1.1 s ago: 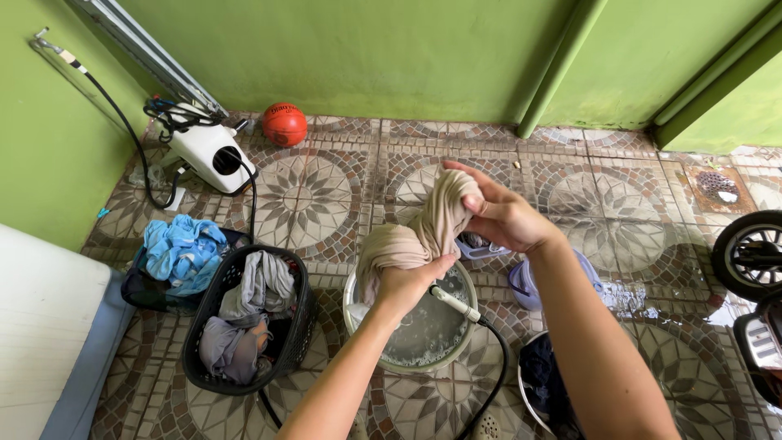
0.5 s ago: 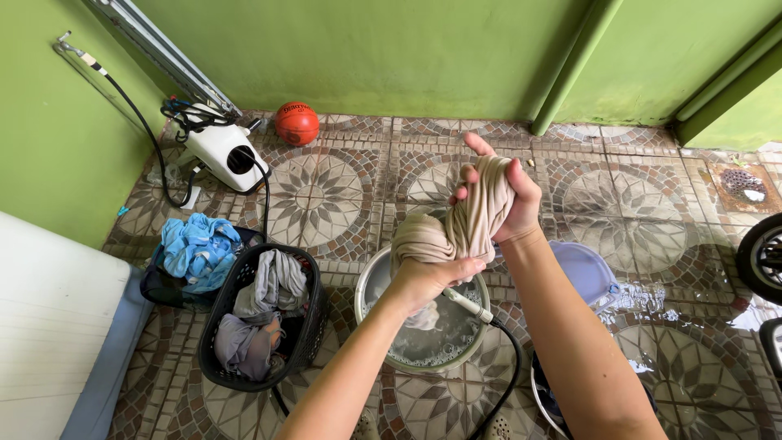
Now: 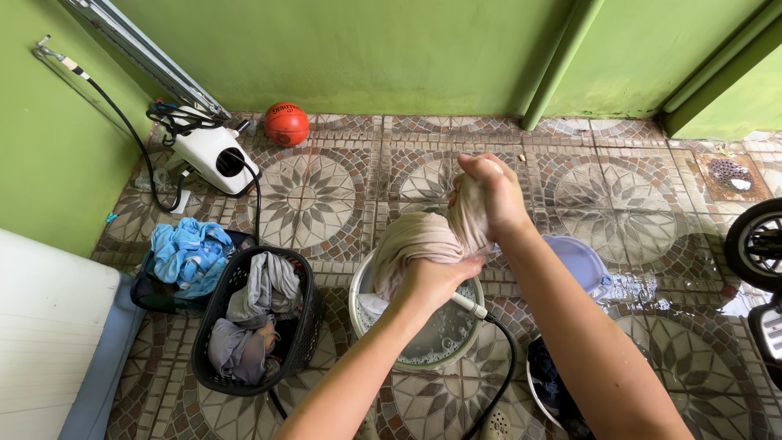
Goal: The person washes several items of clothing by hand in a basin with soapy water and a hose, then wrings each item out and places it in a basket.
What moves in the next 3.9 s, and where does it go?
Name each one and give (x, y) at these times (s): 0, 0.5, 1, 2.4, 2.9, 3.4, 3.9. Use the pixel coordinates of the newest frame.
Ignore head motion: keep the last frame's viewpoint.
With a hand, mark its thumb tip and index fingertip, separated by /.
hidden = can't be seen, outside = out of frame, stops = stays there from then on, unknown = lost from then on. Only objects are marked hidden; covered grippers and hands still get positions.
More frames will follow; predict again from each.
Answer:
beige garment: (434, 236) (428, 239) (439, 243) (270, 236) (258, 316) (255, 309) (262, 295)
left hand: (480, 259)/(476, 248) (466, 257)/(460, 245) (471, 270)/(459, 251) (257, 264)/(238, 245) (246, 322)/(231, 332) (250, 324)/(247, 342) (260, 305)/(261, 302)
right hand: (466, 159)/(466, 168) (444, 177)/(456, 184) (466, 187)/(469, 192) (334, 247)/(320, 248) (292, 300)/(311, 276) (279, 299)/(286, 265) (280, 272)/(276, 267)

